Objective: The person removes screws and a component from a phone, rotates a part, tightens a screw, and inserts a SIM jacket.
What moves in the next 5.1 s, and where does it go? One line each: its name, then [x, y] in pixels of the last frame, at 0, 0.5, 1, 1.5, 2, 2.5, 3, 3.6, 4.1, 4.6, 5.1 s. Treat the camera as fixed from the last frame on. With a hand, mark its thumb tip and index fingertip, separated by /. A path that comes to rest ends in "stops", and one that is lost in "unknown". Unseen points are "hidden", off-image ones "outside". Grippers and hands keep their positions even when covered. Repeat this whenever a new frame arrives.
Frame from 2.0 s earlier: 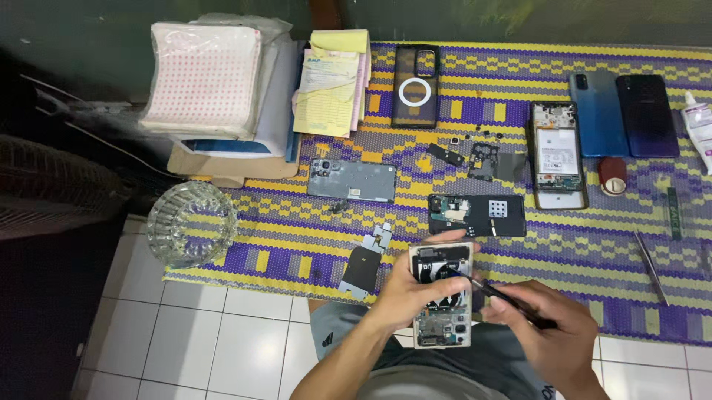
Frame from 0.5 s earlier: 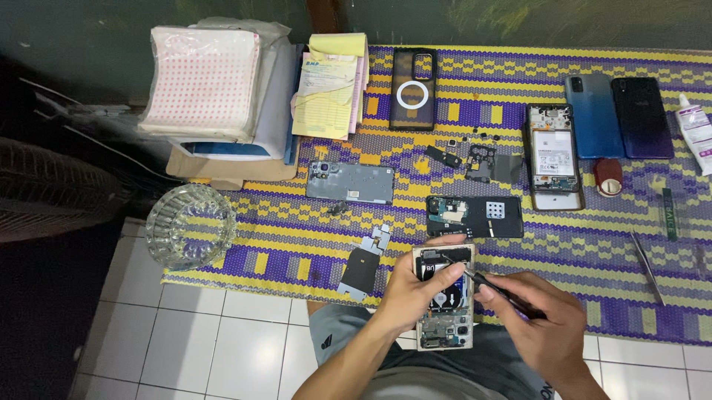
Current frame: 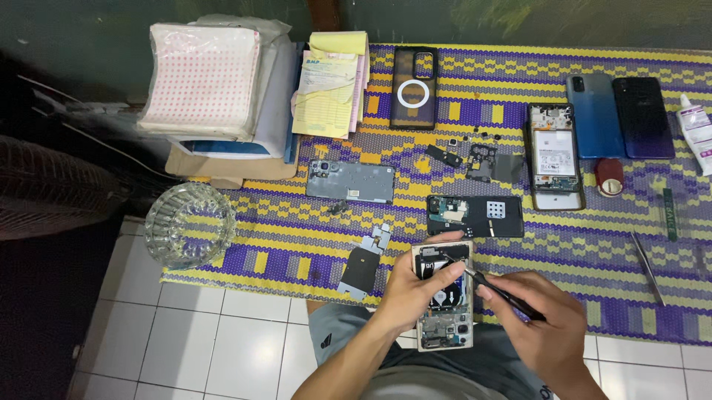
black precision screwdriver: [501, 292] [504, 297] [504, 297] [504, 299] [505, 299] [504, 299] [505, 300] [515, 293] [528, 293] stops
left hand: [461, 265]/[462, 238] [462, 269]/[460, 236] [461, 268]/[460, 237] [462, 268]/[460, 236] [462, 269]/[460, 235] [463, 269]/[461, 237] [463, 268]/[461, 236] [463, 271]/[459, 236] [461, 279]/[460, 241] [452, 294]/[463, 234] [456, 293]/[464, 235]
right hand: [484, 290]/[487, 280] [485, 294]/[491, 282] [485, 296]/[488, 282] [488, 298]/[488, 282] [488, 295]/[488, 282] [487, 295]/[487, 282] [490, 300]/[489, 284] [500, 292]/[500, 283] [519, 285]/[515, 277] stops

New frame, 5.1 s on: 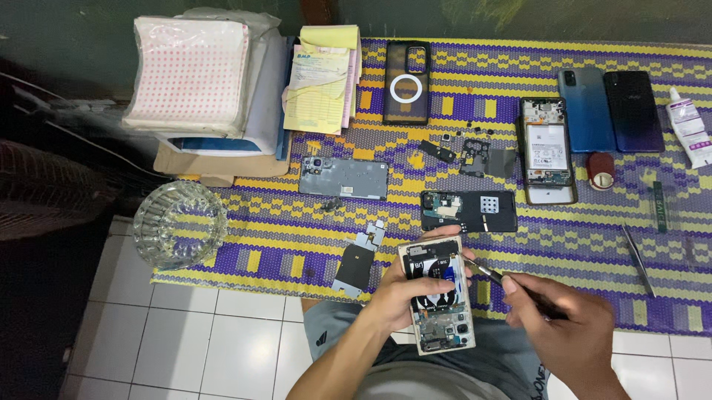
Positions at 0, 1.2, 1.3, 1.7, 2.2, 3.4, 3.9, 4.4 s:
black precision screwdriver: [517, 289] [488, 265] [493, 268] [503, 272] [516, 273] [521, 278] [514, 279] [508, 278]
left hand: [451, 289]/[458, 230] [453, 288]/[447, 223] [449, 288]/[446, 224] [446, 288]/[444, 224] [445, 289]/[457, 233] [454, 293]/[461, 233] [459, 294]/[457, 230] [458, 293]/[452, 227]
right hand: [512, 284]/[509, 276] [486, 272]/[475, 265] [485, 270]/[478, 263] [497, 277]/[491, 265] [510, 276]/[506, 269] [510, 283]/[506, 272] [506, 284]/[502, 272] [498, 283]/[494, 276]

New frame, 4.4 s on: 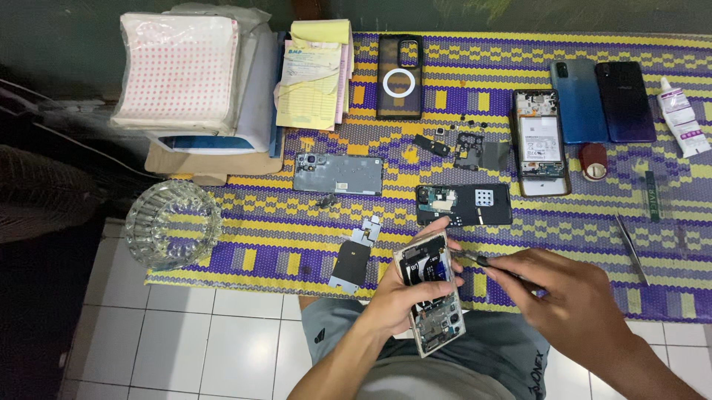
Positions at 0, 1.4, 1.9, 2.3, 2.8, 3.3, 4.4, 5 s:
opened phone with cream frame: [429, 294] [427, 293] [427, 290] [425, 292] [425, 294] [426, 293] [459, 265] [398, 339]
black precision screwdriver: [503, 271] [458, 243] [467, 229] [456, 234] hidden hidden [540, 280] [441, 229]
left hand: [453, 287]/[447, 222] [437, 268]/[435, 225] [440, 276]/[438, 236] [436, 277]/[437, 232] [438, 277]/[437, 232] [442, 280]/[440, 243] [414, 248]/[416, 216] [386, 355]/[402, 328]
right hand: [493, 277]/[489, 269] [491, 256]/[467, 254] [477, 250]/[473, 257] [484, 256]/[451, 239] [473, 264]/[476, 271] [470, 266]/[464, 267] [515, 287]/[507, 277] [412, 243]/[406, 234]

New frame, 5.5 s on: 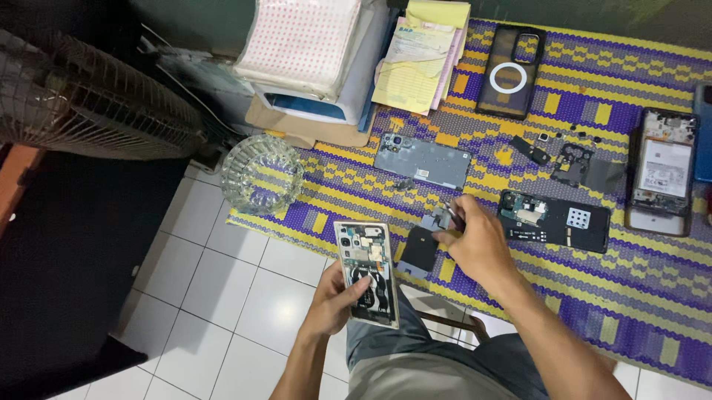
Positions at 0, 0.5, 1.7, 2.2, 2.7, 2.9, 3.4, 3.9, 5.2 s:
opened phone with cream frame: [367, 274] [383, 267] [526, 278] [529, 281] [528, 281] [528, 281] [525, 283] stops
black precision screwdriver: [455, 217] [456, 198] [631, 290] [621, 271] [613, 266] [613, 273] [610, 268] [615, 271] [595, 277]
black and silver charging coil cover: [422, 244] [423, 251] [529, 308] [526, 295] [526, 295] [527, 298] [523, 295] [523, 293] [519, 298]
left hand: [369, 281]/[372, 255] [385, 272]/[386, 247] [501, 259]/[522, 246] [493, 253]/[522, 247] [530, 277]/[533, 251] [532, 279]/[532, 256] [529, 277]/[530, 255] [528, 275]/[532, 254] [529, 281]/[532, 268]
right hand: [435, 237]/[450, 210] [451, 212]/[448, 216] [576, 286]/[577, 281] [571, 263]/[576, 268] [568, 257]/[577, 264] [565, 267]/[572, 268] [563, 258]/[573, 254] [553, 273]/[566, 230] [542, 277]/[546, 258]

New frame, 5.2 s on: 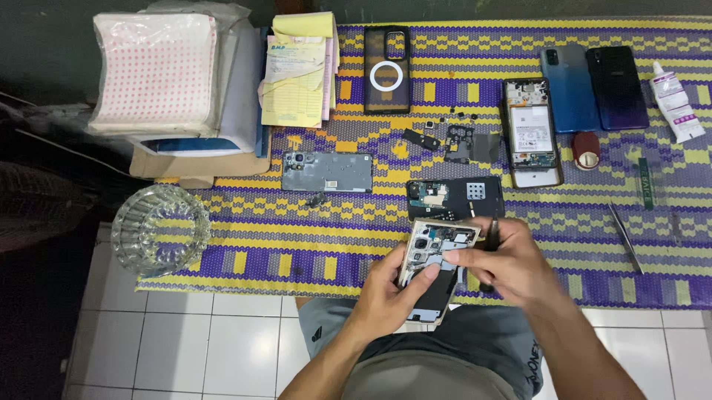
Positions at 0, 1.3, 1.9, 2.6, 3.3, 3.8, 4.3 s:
opened phone with cream frame: [434, 272] [435, 272] [436, 271] [432, 270] [437, 264] [404, 265] [342, 275]
black precision screwdriver: [491, 244] [492, 247] [489, 247] [488, 244] [482, 234] [445, 227] [386, 194]
black and silver charging coil cover: [437, 281] [439, 281] [439, 280] [437, 279] [439, 274] [410, 274] [351, 283]
left hand: [433, 267]/[435, 253] [435, 263]/[438, 245] [433, 265]/[437, 248] [430, 261]/[435, 242] [432, 261]/[431, 252] [395, 260]/[397, 245] [333, 266]/[333, 251]
right hand: [449, 257]/[449, 238] [449, 264]/[453, 229] [446, 259]/[447, 238] [445, 257]/[459, 252] [443, 243]/[450, 235] [412, 247]/[413, 227] [356, 203]/[353, 197]

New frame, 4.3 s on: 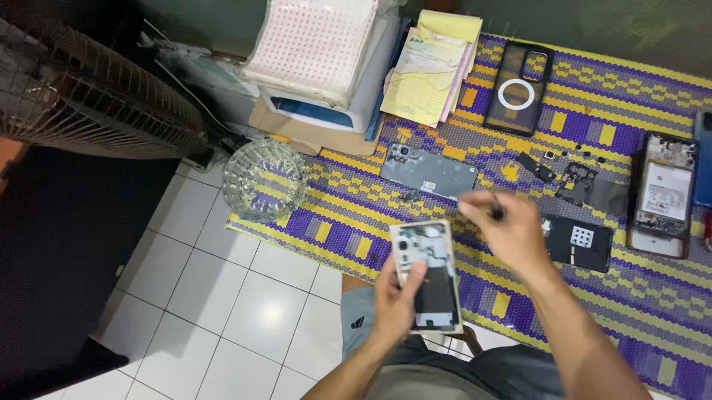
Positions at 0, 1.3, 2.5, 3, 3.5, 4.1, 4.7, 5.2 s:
opened phone with cream frame: [426, 277] [527, 197] [615, 225] [613, 226] [620, 224] [629, 229] [602, 223] [600, 222]
black precision screwdriver: [496, 212] [666, 264] outside [704, 357] [709, 358] outside outside outside
black and silver charging coil cover: [433, 288] [530, 197] [623, 228] [622, 228] [630, 228] [637, 233] [611, 225] [610, 222]
small SIM tray: hidden [621, 234] [656, 277] [656, 271] [645, 275] [643, 269] hidden hidden
left hand: [421, 266]/[421, 252] [513, 175]/[551, 169] [609, 206]/[641, 221] [605, 203]/[636, 217] [615, 203]/[644, 219] [621, 208]/[654, 225] [590, 200]/[634, 215] [593, 197]/[634, 215]
right hand: [462, 212]/[458, 206] [620, 240]/[624, 223] [682, 291]/[678, 289] [683, 289]/[665, 282] [671, 288]/[662, 286] [694, 281]/[674, 275] [681, 286]/[681, 280] [657, 287]/[655, 269]

